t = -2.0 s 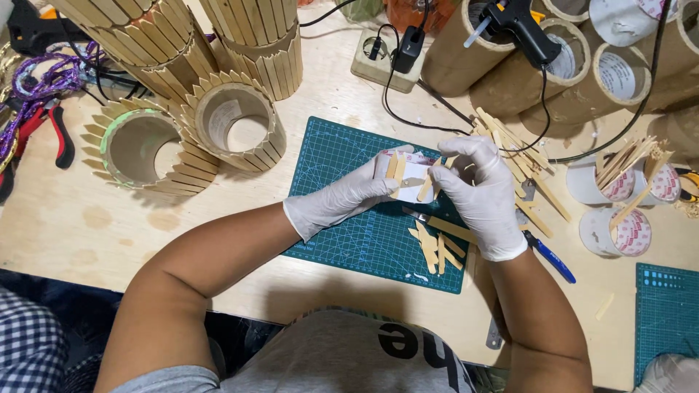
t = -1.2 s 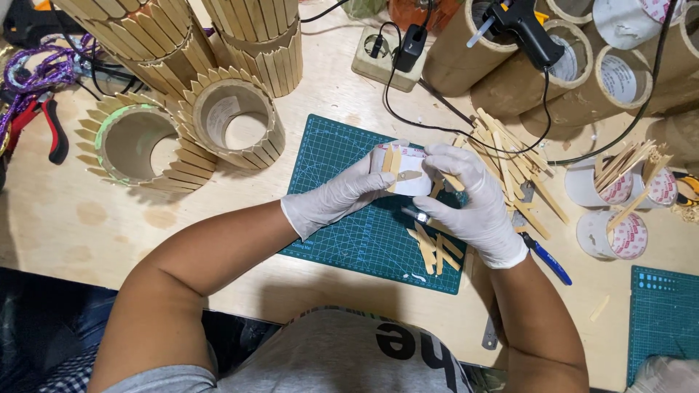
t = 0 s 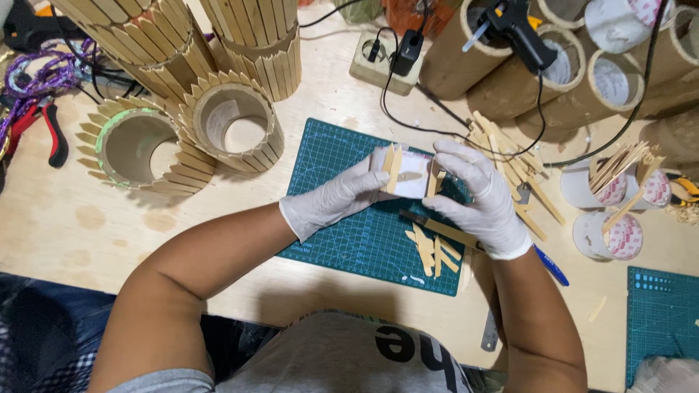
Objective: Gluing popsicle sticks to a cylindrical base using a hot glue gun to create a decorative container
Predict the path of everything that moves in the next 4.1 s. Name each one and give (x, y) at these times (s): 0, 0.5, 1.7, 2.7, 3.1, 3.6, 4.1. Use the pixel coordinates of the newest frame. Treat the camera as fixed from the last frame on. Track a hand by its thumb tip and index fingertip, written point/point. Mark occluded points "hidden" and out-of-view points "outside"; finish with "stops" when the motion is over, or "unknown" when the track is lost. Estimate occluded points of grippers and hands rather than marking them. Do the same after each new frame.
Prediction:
short pointed popsicle stick: (433, 181) (417, 188) stops
left hand: (391, 177)/(404, 145) (402, 192)/(403, 147) (405, 197)/(402, 145) stops
right hand: (422, 204)/(437, 152) (402, 211)/(432, 159) (400, 205)/(422, 159) stops

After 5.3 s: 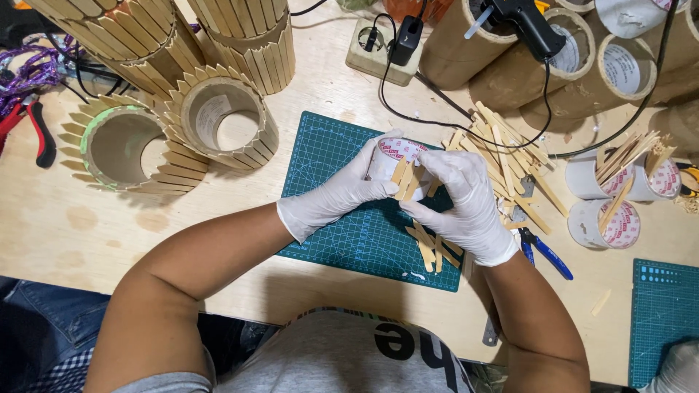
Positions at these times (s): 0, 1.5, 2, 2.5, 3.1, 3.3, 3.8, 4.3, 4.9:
black hot glue gun: (524, 17) (524, 17) hidden hidden (506, 228) (474, 229) (466, 225) (460, 223) (458, 222)
short pointed popsicle stick: (413, 183) (404, 171) (405, 177) stops
right hand: (399, 200)/(421, 155) (442, 196)/(451, 151) unknown

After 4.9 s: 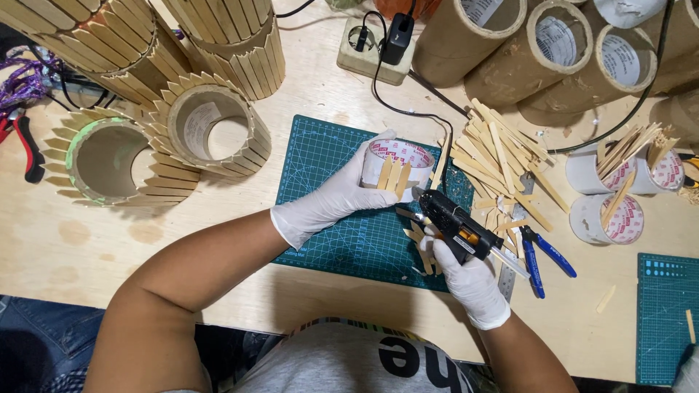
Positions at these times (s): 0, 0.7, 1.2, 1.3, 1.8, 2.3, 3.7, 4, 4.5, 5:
black hot glue gun: (457, 223) (457, 223) (457, 222) (457, 223) (457, 223) (456, 223) (509, 9) (527, 24) stops
short pointed popsicle stick: hidden hidden hidden hidden hidden hidden hidden hidden (440, 256) (454, 248)
right hand: (435, 240)/(431, 228) (440, 242)/(434, 233) (436, 239)/(430, 234) (435, 237)/(431, 232) (437, 237)/(431, 235) (435, 242)/(432, 241) (508, 25)/outside (448, 243)/(434, 207) (437, 280)/(441, 229) (457, 283)/(447, 224)

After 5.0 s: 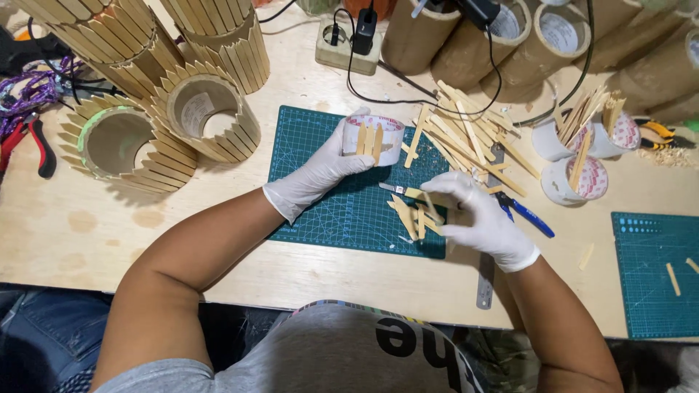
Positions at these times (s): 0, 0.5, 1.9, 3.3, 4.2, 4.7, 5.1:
short pointed popsicle stick: (378, 144) (377, 146) (379, 155) (384, 157) (384, 158) (384, 156) (380, 148)
short pointed popsicle stick: (431, 206) (440, 142) (394, 158) (389, 158) (389, 156) stops
left hand: (378, 167)/(368, 110) (376, 167)/(365, 110) (375, 174)/(377, 120) (381, 182)/(375, 123) (382, 181)/(374, 122) (381, 181)/(374, 119) (388, 165)/(382, 108)
right hand: (437, 236)/(425, 187) (429, 137)/(423, 122) (381, 177)/(398, 124) (383, 176)/(391, 127) (386, 170)/(390, 126) (386, 169)/(391, 124) (485, 168)/(509, 121)

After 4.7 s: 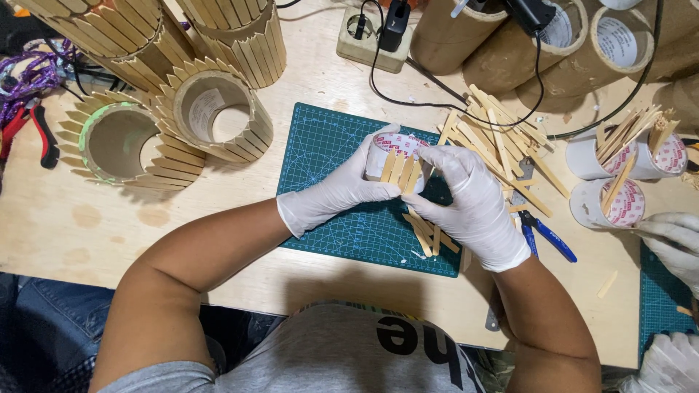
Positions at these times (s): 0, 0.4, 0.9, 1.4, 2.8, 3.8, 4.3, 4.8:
left hand: (401, 201)/(398, 129) (412, 191)/(410, 122) (403, 186)/(406, 127) (410, 189)/(415, 127) (404, 191)/(408, 131) (407, 196)/(410, 132) (407, 191)/(410, 129) (411, 196)/(417, 128)
right hand: (408, 190)/(419, 144) (521, 204)/(557, 159) (443, 278)/(440, 262) (420, 270)/(417, 264) outside (443, 323)/(468, 331) (665, 234)/outside (530, 199)/(536, 167)

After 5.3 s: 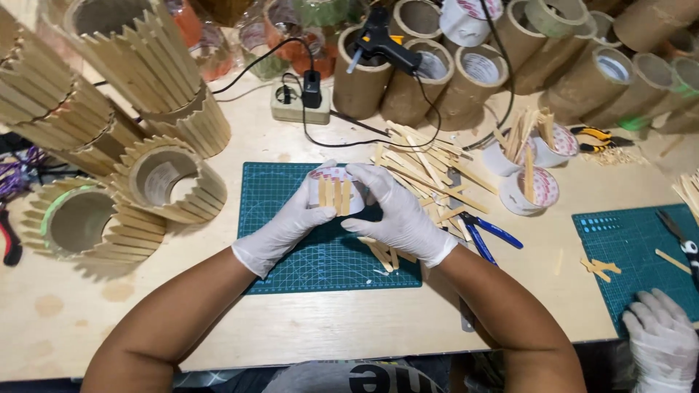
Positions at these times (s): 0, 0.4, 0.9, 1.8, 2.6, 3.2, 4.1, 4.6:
black hot glue gun: (382, 44) (382, 44) (382, 44) (382, 44) (390, 25) (396, 206) (392, 210) (389, 212)
short pointed popsicle stick: (337, 195) (340, 196) (342, 204) (319, 192) (322, 192) stops
short pointed popsicle stick: (345, 198) (347, 198) (349, 206) (328, 194) (330, 195) (334, 194) stops
left hand: (340, 212)/(333, 159) (343, 216)/(332, 160) (342, 224)/(327, 158) (334, 204)/(326, 162) (326, 203)/(327, 167) (337, 204)/(327, 161) stops
right hand: (338, 225)/(347, 165) (338, 218)/(340, 167) (344, 220)/(342, 174) (421, 208)/(423, 203) (398, 47)/(401, 28) (377, 222)/(375, 216) (388, 232)/(376, 222) (385, 232)/(374, 228)

